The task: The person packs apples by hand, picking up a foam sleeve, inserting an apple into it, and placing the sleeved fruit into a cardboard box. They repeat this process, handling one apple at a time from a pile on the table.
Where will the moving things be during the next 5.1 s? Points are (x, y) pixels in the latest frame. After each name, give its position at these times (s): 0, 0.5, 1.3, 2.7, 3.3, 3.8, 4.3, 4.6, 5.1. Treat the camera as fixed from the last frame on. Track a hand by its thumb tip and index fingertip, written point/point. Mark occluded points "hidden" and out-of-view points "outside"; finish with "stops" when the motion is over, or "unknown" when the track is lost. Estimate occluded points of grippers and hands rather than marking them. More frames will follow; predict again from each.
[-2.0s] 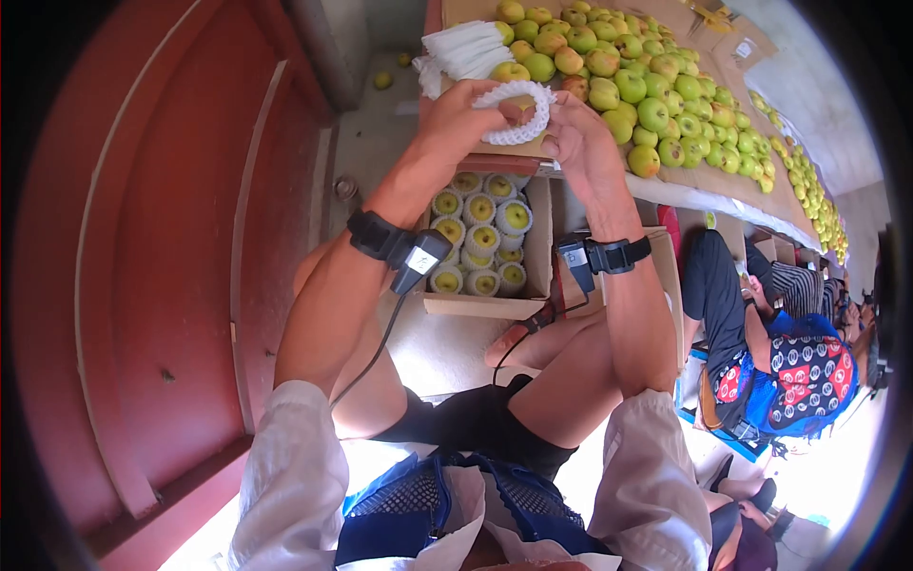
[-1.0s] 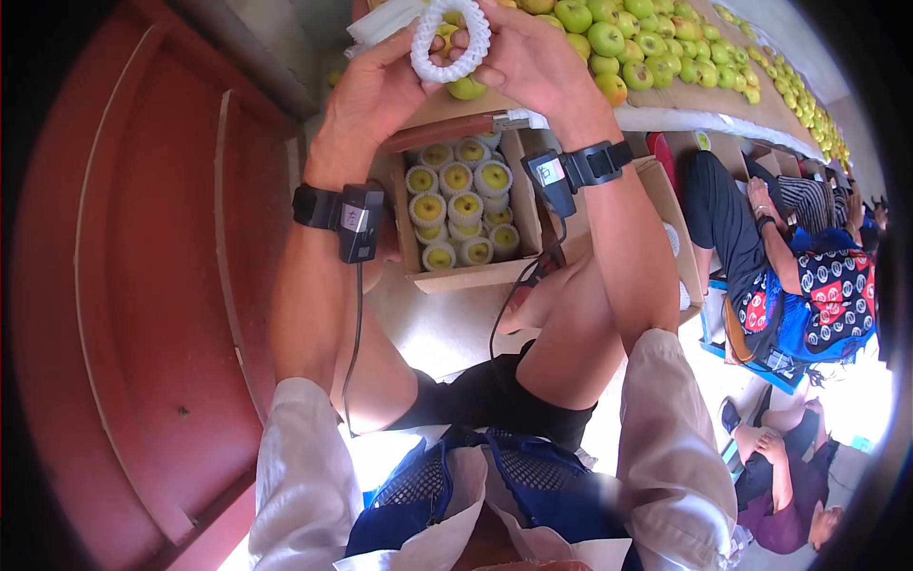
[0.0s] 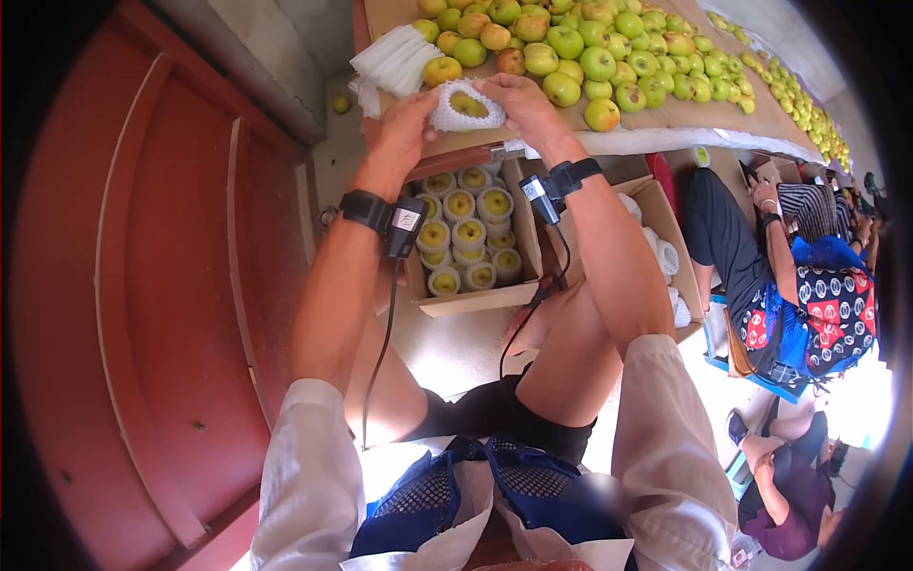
white foam net sleeve: (466, 108) (463, 117) (462, 99) (448, 100) (444, 143) (448, 180) (492, 241) hidden hidden
green apple: (468, 106) (465, 114) (465, 92) (450, 90) (450, 125) (457, 162) (491, 231) hidden hidden
left hand: (434, 93)/(441, 96) (434, 96)/(429, 104) (423, 79)/(428, 85) (401, 62)/(413, 71) (413, 73)/(430, 78) (435, 108)/(426, 114) (399, 97)/(396, 124) (396, 103)/(387, 110) (385, 107)/(385, 101)
right hand: (476, 85)/(477, 91) (469, 86)/(477, 89) (479, 58)/(479, 66) (482, 70)/(469, 64) (437, 114)/(450, 102) (441, 184)/(445, 145) (481, 246)/(484, 219) (483, 258)/(494, 241) (481, 237)/(501, 226)

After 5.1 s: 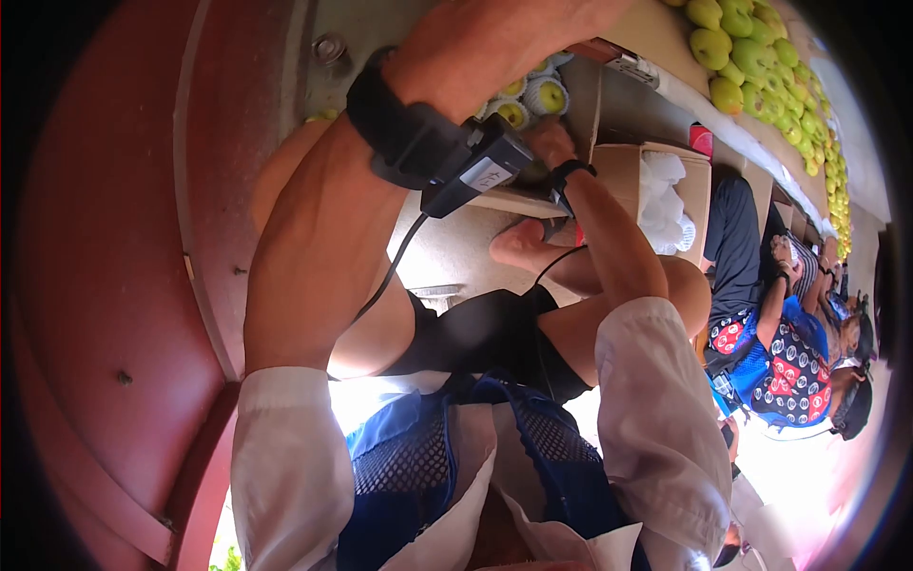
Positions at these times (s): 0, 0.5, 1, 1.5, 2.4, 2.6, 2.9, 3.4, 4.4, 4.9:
right hand: (520, 127)/(542, 123) (518, 131)/(541, 125) (524, 138)/(531, 134) (530, 144)/(540, 139) (820, 192)/(807, 161) (846, 231)/(834, 212) (840, 260)/(832, 232) (807, 70)/(787, 39) (767, 50)/(750, 25) outside

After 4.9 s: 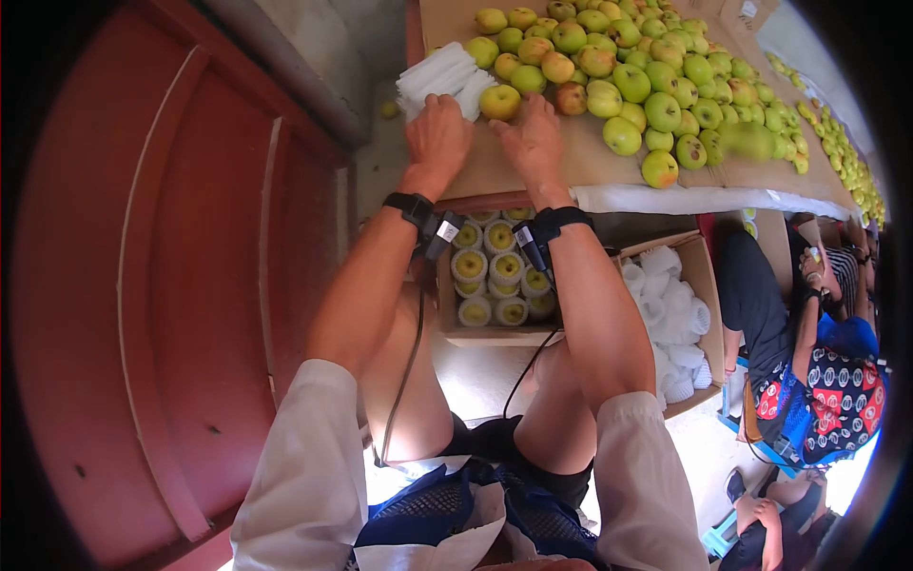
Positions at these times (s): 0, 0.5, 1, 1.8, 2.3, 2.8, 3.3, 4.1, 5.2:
yellow-green apple: (499, 101) (514, 104) (550, 117) (563, 125) (564, 126) (556, 125) (556, 125) hidden hidden
white foam net sleeve: hidden hidden hidden (466, 92) (466, 92) (466, 92) (468, 92) (541, 103) (528, 123)
stack of flat white foam sleeves: (444, 79) (446, 84) (447, 88) (462, 90) (453, 82) stops
left hand: (463, 122)/(452, 107) (463, 127)/(457, 111) (465, 114)/(455, 99) (438, 93)/(430, 75) (374, 97)/(373, 89) (463, 112)/(461, 103) (473, 124)/(463, 118) (498, 114)/(488, 115) (512, 121)/(506, 121)
right hand: (498, 124)/(529, 96) (501, 118)/(533, 96) (534, 129)/(570, 111) (557, 139)/(585, 110) (563, 137)/(594, 111) (563, 126)/(571, 116) (559, 130)/(560, 120) (536, 131)/(534, 122) (542, 136)/(540, 129)

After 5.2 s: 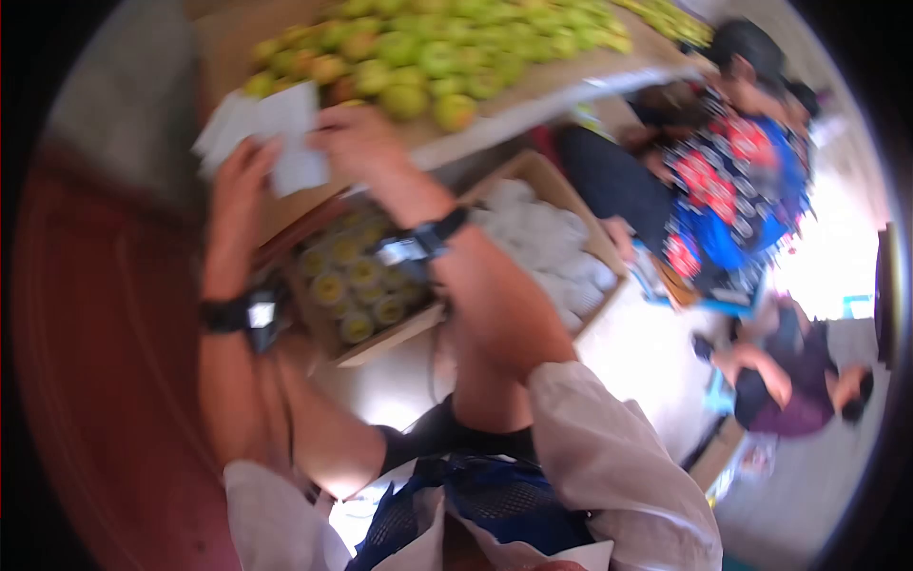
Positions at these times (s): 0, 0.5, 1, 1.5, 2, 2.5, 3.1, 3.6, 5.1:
white foam net sleeve: (292, 137) (302, 146) (303, 153) (297, 150) (287, 146) (261, 149) (291, 141) (276, 145) (278, 149)
left hand: (274, 144)/(276, 145) (280, 145)/(291, 139) (274, 153)/(288, 141) (263, 153)/(280, 142) (258, 155)/(264, 149) (242, 171)/(237, 153) (277, 187)/(264, 143) (261, 158)/(266, 139) (239, 160)/(250, 142)
right hand: (308, 142)/(308, 136) (323, 139)/(328, 127) (322, 138)/(322, 133) (325, 128)/(324, 124) (314, 128)/(313, 123) (279, 125)/(279, 152) (302, 131)/(296, 130) (286, 154)/(286, 132) (310, 115)/(297, 121)

